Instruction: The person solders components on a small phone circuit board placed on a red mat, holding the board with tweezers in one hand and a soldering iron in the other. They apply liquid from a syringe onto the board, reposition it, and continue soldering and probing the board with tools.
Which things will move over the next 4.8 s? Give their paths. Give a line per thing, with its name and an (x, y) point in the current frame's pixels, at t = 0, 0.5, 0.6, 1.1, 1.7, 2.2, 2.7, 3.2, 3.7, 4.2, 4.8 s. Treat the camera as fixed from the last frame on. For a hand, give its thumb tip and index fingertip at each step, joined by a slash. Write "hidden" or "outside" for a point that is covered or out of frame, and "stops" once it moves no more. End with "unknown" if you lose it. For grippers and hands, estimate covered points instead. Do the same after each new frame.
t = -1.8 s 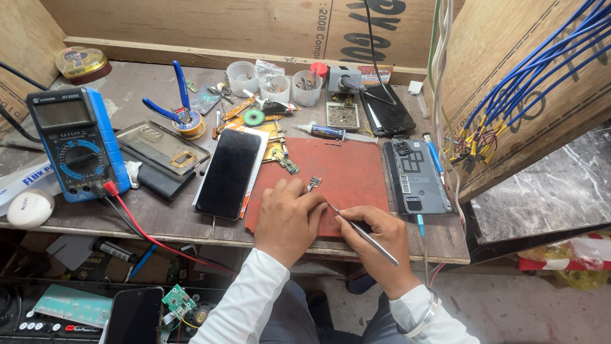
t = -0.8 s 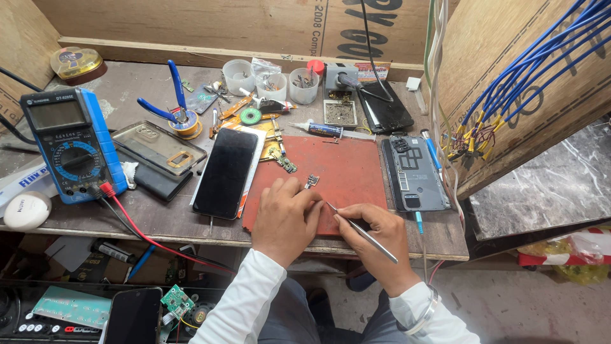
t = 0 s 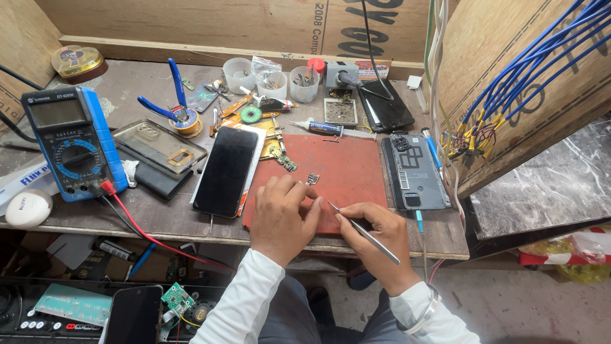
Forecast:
metal tweezers: (367, 235) (367, 236) (368, 236) (370, 239) (361, 245) (270, 197) (278, 197) (272, 194) (286, 194) (287, 192) (284, 185)
gray corded soldering iron: (352, 81) (352, 81) (352, 81) (352, 81) (352, 81) (352, 81) (352, 81) (352, 81) (352, 81) (355, 86) (383, 185)
left hand: (319, 201)/(311, 199) (321, 209)/(321, 202) (320, 208)/(318, 203) (326, 224)/(331, 210) (324, 220)/(328, 212) (300, 199)/(298, 195) (298, 207)/(299, 200) (292, 208)/(296, 202) (306, 206)/(305, 196) (306, 202)/(305, 197) (304, 199)/(302, 192)
right hand: (342, 218)/(344, 214) (341, 219)/(345, 214) (342, 219)/(346, 215) (343, 224)/(346, 217) (338, 236)/(343, 218) (356, 263)/(352, 257) (379, 292)/(380, 286) outside (394, 182)/(389, 152) (334, 71)/(348, 54) (367, 196)/(368, 171)

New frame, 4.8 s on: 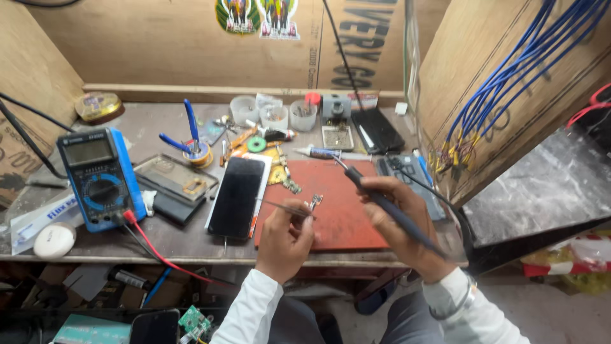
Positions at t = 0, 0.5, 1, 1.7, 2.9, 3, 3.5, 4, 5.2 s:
metal tweezers: (289, 208) (297, 210) (298, 211) (301, 215) (303, 224) stops
gray corded soldering iron: (382, 201) (394, 229) (393, 235) (392, 236) (390, 255) stops
left hand: (309, 220)/(306, 214) (317, 221)/(313, 216) (318, 218)/(312, 217) (320, 221)/(315, 218) (322, 226)/(316, 223) stops
right hand: (368, 213)/(367, 190) (368, 218)/(370, 206) (365, 223)/(367, 209) (364, 225)/(361, 208) (364, 247)/(360, 233) stops

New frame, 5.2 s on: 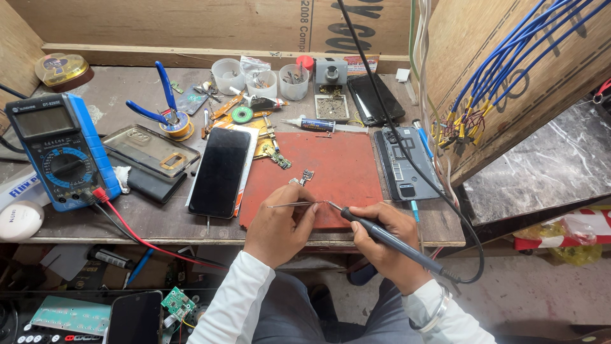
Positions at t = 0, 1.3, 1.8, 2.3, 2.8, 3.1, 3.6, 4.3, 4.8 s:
gray corded soldering iron: (385, 235) (421, 258) (431, 250) (406, 249) (408, 214) (387, 219) (387, 224) stops
right hand: (356, 224)/(353, 210) (385, 273)/(380, 265) (393, 252)/(382, 242) (377, 262)/(372, 262) (370, 207)/(366, 198) (355, 209)/(351, 194) (356, 216)/(352, 203) stops

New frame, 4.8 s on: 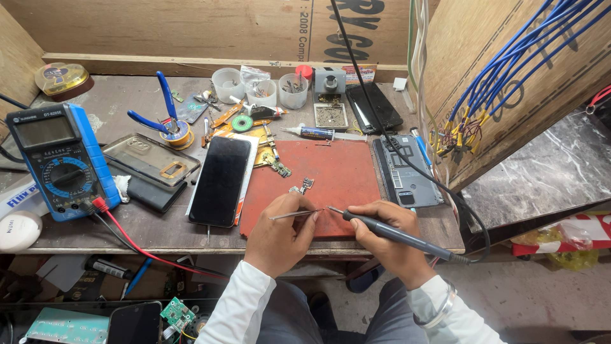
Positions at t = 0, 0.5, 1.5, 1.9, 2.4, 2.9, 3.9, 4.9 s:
metal tweezers: (296, 213) (292, 213) (295, 216) (293, 215) (292, 222) (294, 226) (287, 220) (284, 188)
left hand: (314, 215)/(306, 211) (311, 216)/(305, 209) (313, 219)/(308, 211) (313, 215)/(306, 209) (311, 220)/(306, 212) (313, 220)/(308, 212) (308, 215)/(302, 208) (307, 195)/(301, 192)

